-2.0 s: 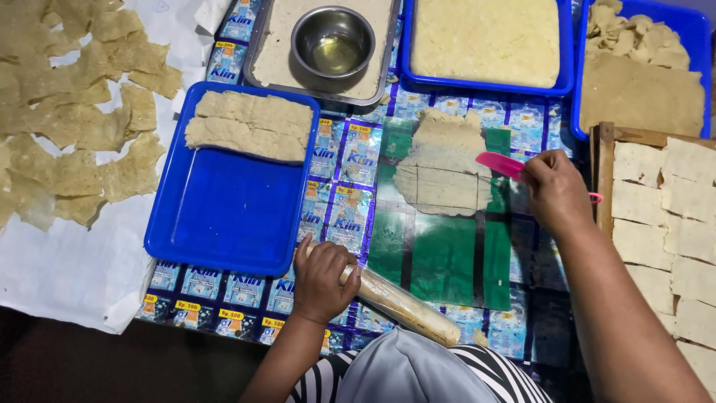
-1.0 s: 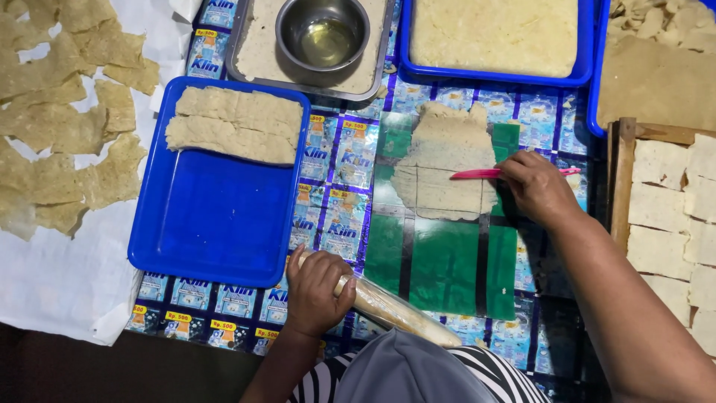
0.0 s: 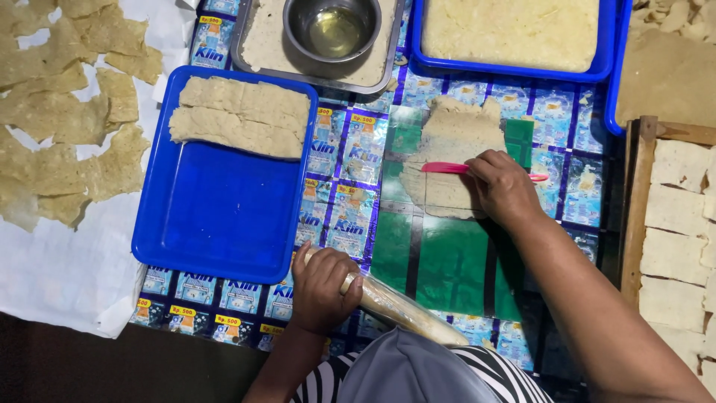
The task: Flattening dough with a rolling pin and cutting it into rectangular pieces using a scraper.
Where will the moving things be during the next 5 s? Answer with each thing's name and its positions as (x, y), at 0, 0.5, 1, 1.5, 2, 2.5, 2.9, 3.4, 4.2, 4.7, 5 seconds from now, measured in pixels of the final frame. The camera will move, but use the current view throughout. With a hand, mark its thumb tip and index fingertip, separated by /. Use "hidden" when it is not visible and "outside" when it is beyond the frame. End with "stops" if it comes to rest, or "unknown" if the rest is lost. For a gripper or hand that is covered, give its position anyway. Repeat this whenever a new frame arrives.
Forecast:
pink plastic scraper: (467, 169) (484, 173) (540, 180) (523, 272) (484, 259) (515, 208) (532, 244) (514, 233) (469, 187) (426, 227) (424, 209)
right hand: (468, 176)/(468, 169) (491, 179)/(488, 175) (553, 186)/(548, 189) (528, 264)/(521, 272) (485, 249)/(475, 255) (520, 192)/(508, 201) (536, 233)/(524, 246) (515, 223)/(507, 241) (482, 229)/(474, 199) (441, 255)/(433, 240) (440, 239)/(427, 222)

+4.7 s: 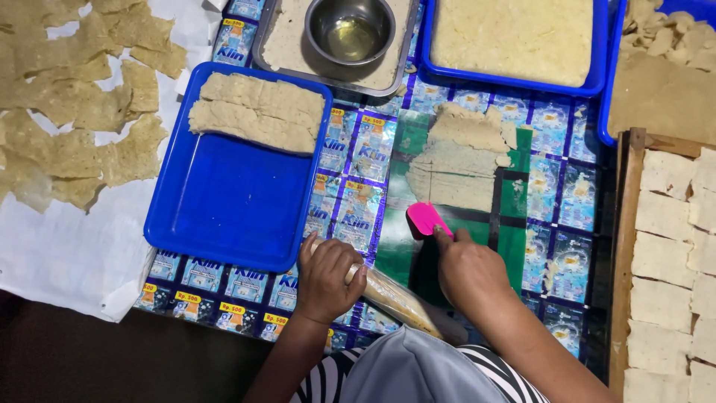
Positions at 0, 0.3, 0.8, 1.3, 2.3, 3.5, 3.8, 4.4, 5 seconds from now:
pink plastic scraper: (434, 225) (432, 208) (496, 143) (505, 221) (491, 218) (501, 210) stops
wooden rolling pin: (389, 294) (390, 294) (391, 292) (402, 280) stops
rectangular cut dough piece: (461, 191) (461, 191) (461, 191) (461, 191) (463, 185) (484, 227) (527, 276) outside outside
left hand: (365, 266)/(359, 265) (365, 264)/(359, 264) (364, 264)/(360, 262) (396, 248)/(404, 235) (461, 185)/(459, 181) (481, 227)/(474, 215) (498, 272)/(492, 257) (575, 313)/(573, 298) (570, 305)/(566, 287)
right hand: (448, 251)/(440, 238) (448, 235)/(435, 220) (509, 163)/(506, 160) (496, 231)/(493, 241) (489, 231)/(491, 239) (533, 228)/(478, 230) (611, 283)/(551, 264) outside outside

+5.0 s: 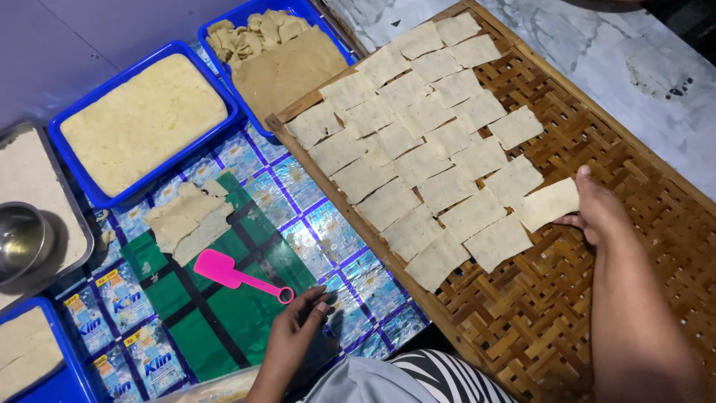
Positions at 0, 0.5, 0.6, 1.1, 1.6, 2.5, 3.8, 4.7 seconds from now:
pink plastic scraper: (237, 276) (237, 276) (237, 276) (237, 276) (243, 243) (196, 242) (194, 224) (194, 224)
wooden rolling pin: (218, 391) (218, 391) (218, 391) (243, 386) (242, 387) (246, 376) (233, 330) (207, 232)
thin ragged dough sheet: (189, 219) (189, 219) (189, 219) (189, 219) (189, 219) (189, 219) (186, 245) (192, 268)
left hand: (323, 309)/(323, 291) (315, 311)/(316, 291) (303, 317)/(304, 298) (209, 401)/(178, 369) outside outside/(172, 391) (187, 366)/(156, 345) (138, 258)/(129, 260)
right hand: (588, 170)/(577, 184) (573, 170)/(575, 176) (593, 166)/(594, 174) (303, 330)/(300, 316) (270, 267)/(264, 255) (231, 269)/(220, 250) (155, 228)/(168, 222) (208, 196)/(224, 195)

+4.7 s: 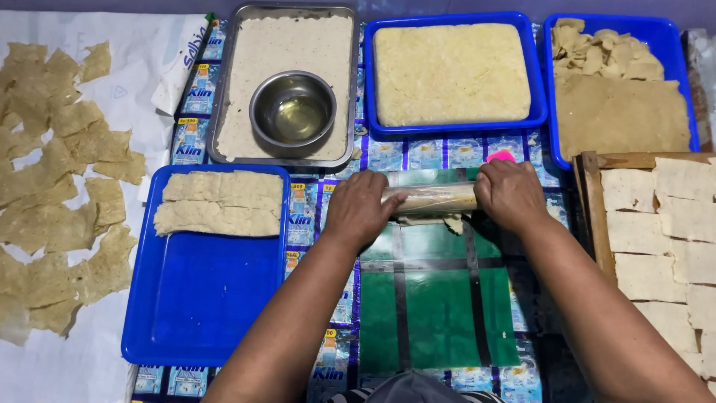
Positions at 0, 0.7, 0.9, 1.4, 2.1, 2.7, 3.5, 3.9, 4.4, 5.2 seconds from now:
wooden rolling pin: (434, 199) (429, 225) (429, 226) (424, 244) (421, 242) (428, 265) (427, 229) (424, 259) (428, 272) (423, 248)
left hand: (404, 197)/(383, 188) (380, 216)/(374, 215) (381, 197)/(374, 179) (382, 226)/(378, 194) (379, 227)/(375, 190) (387, 257)/(376, 223) (385, 181)/(374, 148) (386, 254)/(379, 223) (382, 243)/(374, 213) (386, 228)/(376, 200)
right hand: (477, 176)/(484, 182) (478, 213)/(481, 216) (477, 193)/(482, 186) (465, 224)/(470, 193) (465, 225)/(461, 191) (466, 244)/(477, 214) (465, 173)/(481, 142) (463, 242)/(463, 213) (468, 239)/(478, 214) (457, 228)/(474, 196)

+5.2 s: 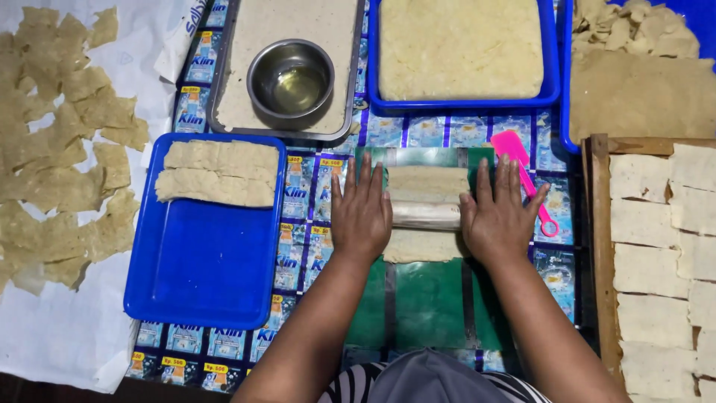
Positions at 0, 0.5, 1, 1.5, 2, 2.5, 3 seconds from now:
wooden rolling pin: (425, 215) (425, 191) (428, 214) (419, 253) (423, 240) (424, 197) (421, 254)
left hand: (388, 192)/(379, 164) (386, 145)/(379, 114) (386, 150)/(374, 125) (378, 230)/(371, 199) (386, 214)/(378, 184) (389, 124)/(362, 94) (402, 267)/(386, 229)
right hand: (463, 196)/(485, 163) (460, 156)/(474, 127) (475, 161)/(490, 138) (461, 240)/(483, 207) (460, 223)/(482, 190) (466, 131)/(492, 103) (462, 263)/(468, 234)

